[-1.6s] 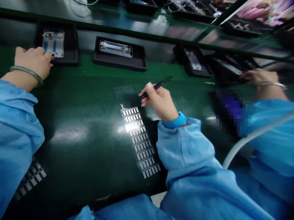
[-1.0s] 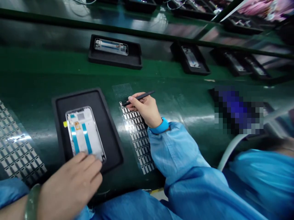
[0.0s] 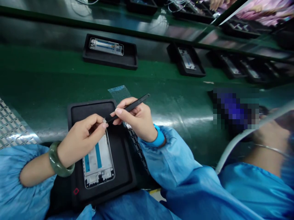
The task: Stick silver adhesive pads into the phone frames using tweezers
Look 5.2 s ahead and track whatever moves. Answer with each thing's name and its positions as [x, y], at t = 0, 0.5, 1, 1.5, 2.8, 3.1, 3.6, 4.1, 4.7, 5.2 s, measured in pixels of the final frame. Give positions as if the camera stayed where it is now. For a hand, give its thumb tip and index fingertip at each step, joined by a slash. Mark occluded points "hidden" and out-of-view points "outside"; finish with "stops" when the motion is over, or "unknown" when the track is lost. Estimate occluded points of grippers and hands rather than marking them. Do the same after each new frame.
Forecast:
black tweezers: [129, 108] [111, 107] [107, 110] [107, 111] [107, 108] [105, 110] stops
small silver adhesive pad: [104, 121] [91, 120] [89, 122] stops
left hand: [107, 124]/[105, 129] [87, 140]/[86, 126] [86, 145]/[86, 129] [86, 145]/[86, 129] [87, 141]/[90, 124] stops
right hand: [115, 110]/[117, 109] [96, 110]/[101, 110] [91, 115]/[96, 115] [92, 118]/[95, 114] [92, 114]/[94, 110] [92, 115]/[92, 113] [94, 116]/[92, 115] [91, 117]/[91, 116] stops

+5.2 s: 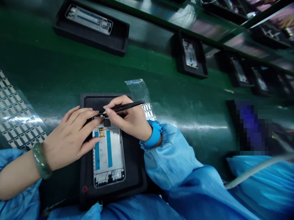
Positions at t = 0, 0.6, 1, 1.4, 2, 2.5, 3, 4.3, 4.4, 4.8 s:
black tweezers: [123, 108] [122, 110] [122, 111] [123, 112] [112, 105] [124, 106] [126, 112] [118, 117] [122, 115] [126, 111]
right hand: [107, 111]/[108, 109] [106, 112]/[107, 111] [106, 113]/[106, 111] [107, 113]/[107, 111] [102, 109]/[102, 108] [107, 109]/[109, 108] [109, 112]/[111, 110] [104, 117]/[103, 117] [107, 115]/[106, 116] [109, 115]/[110, 112]

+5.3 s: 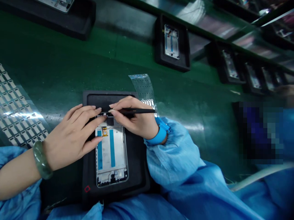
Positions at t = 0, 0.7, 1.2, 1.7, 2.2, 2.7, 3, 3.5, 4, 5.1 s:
black tweezers: [131, 111] [146, 91] [144, 92] [145, 93] [145, 90] [143, 89] [141, 88] [139, 89] [175, 75] [162, 101]
black foam tray with red mark: [115, 147] [115, 147] [115, 147] [115, 147] [115, 147] [115, 147] [115, 147] [115, 147] [115, 147] [82, 36]
silver phone frame with blue strips: [112, 150] [115, 165] [109, 167] [108, 167] [108, 160] [124, 172] [129, 167] [128, 169] [111, 138] [81, 26]
clear sheet of silver adhesive pads: [18, 112] [18, 112] [18, 112] [18, 112] [18, 112] [18, 112] [18, 112] [18, 112] [18, 112] outside
small silver adhesive pad: [105, 115] [100, 120] [97, 119] [97, 119] [93, 110] hidden hidden hidden hidden hidden
left hand: [101, 136]/[105, 117] [102, 126]/[96, 111] [101, 120]/[94, 108] [100, 120]/[94, 108] [97, 114]/[95, 99] [88, 165]/[85, 176] [89, 147]/[101, 166] [89, 148]/[100, 167] [107, 105]/[102, 95] [95, 48]/[92, 40]
right hand: [114, 111]/[115, 108] [131, 87]/[132, 88] [128, 90]/[130, 90] [127, 92]/[128, 92] [129, 88]/[130, 90] [127, 86]/[128, 87] [127, 86]/[126, 86] [125, 88]/[124, 89] [174, 65]/[165, 70] [150, 103]/[148, 101]

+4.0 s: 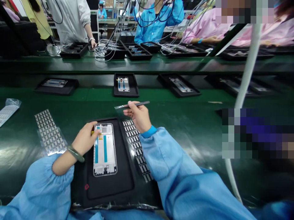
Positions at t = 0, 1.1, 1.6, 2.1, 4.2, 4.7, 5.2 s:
black tweezers: [134, 105] [139, 121] [139, 120] [140, 118] [147, 115] [142, 120] [145, 121]
black foam tray with red mark: [109, 160] [87, 96] [76, 87] stops
silver phone frame with blue strips: [104, 150] [87, 93] [78, 85] stops
clear sheet of silver adhesive pads: [50, 132] [47, 97] [46, 101] [36, 102] [20, 135] stops
left hand: [101, 128]/[98, 122] [94, 99]/[93, 96] [82, 103]/[74, 97] [75, 109]/[69, 103] [77, 136]/[80, 120] [134, 128]/[133, 119] [137, 131]/[134, 122]
right hand: [129, 101]/[130, 104] [131, 124]/[131, 123] [131, 122]/[132, 122] [132, 119]/[133, 120] [141, 111]/[141, 113] [139, 122]/[137, 118] unknown

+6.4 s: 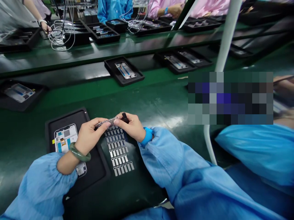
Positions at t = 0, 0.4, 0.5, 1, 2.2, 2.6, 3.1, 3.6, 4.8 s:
black tweezers: [124, 118] [124, 118] [124, 117] [124, 121] [120, 127] [141, 111] [132, 113] [131, 112] [90, 135]
black foam tray with white mark: [76, 153] [76, 153] [76, 153] [76, 153] [76, 153] [76, 153] [76, 153] [76, 153] [92, 184]
silver phone frame with blue strips: [70, 150] [70, 150] [70, 150] [70, 150] [70, 150] [70, 150] [70, 150] [70, 150] [83, 183]
clear sheet of silver adhesive pads: [118, 147] [117, 150] [117, 150] [120, 154] [128, 153] [117, 125] stops
small silver adhesive pad: hidden hidden hidden hidden hidden hidden hidden [119, 122] [68, 149]
left hand: [110, 123]/[110, 122] [110, 123]/[111, 123] [110, 123]/[111, 123] [109, 124]/[112, 124] [115, 135]/[114, 121] [115, 134]/[114, 116] [116, 134]/[121, 126] [116, 134]/[121, 127] [66, 156]/[67, 141]
right hand: [112, 120]/[115, 123] [111, 121]/[113, 124] [111, 121]/[113, 124] [112, 124]/[113, 125] [117, 132]/[112, 125] [140, 103]/[130, 112] [122, 111]/[125, 114] [121, 111]/[124, 112] [75, 139]/[86, 134]

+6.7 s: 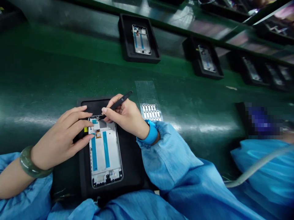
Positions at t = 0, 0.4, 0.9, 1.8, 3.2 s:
left hand: [90, 135]/[93, 126] [89, 134]/[98, 125] [91, 134]/[98, 122] [92, 133]/[99, 120] [92, 133]/[100, 120]

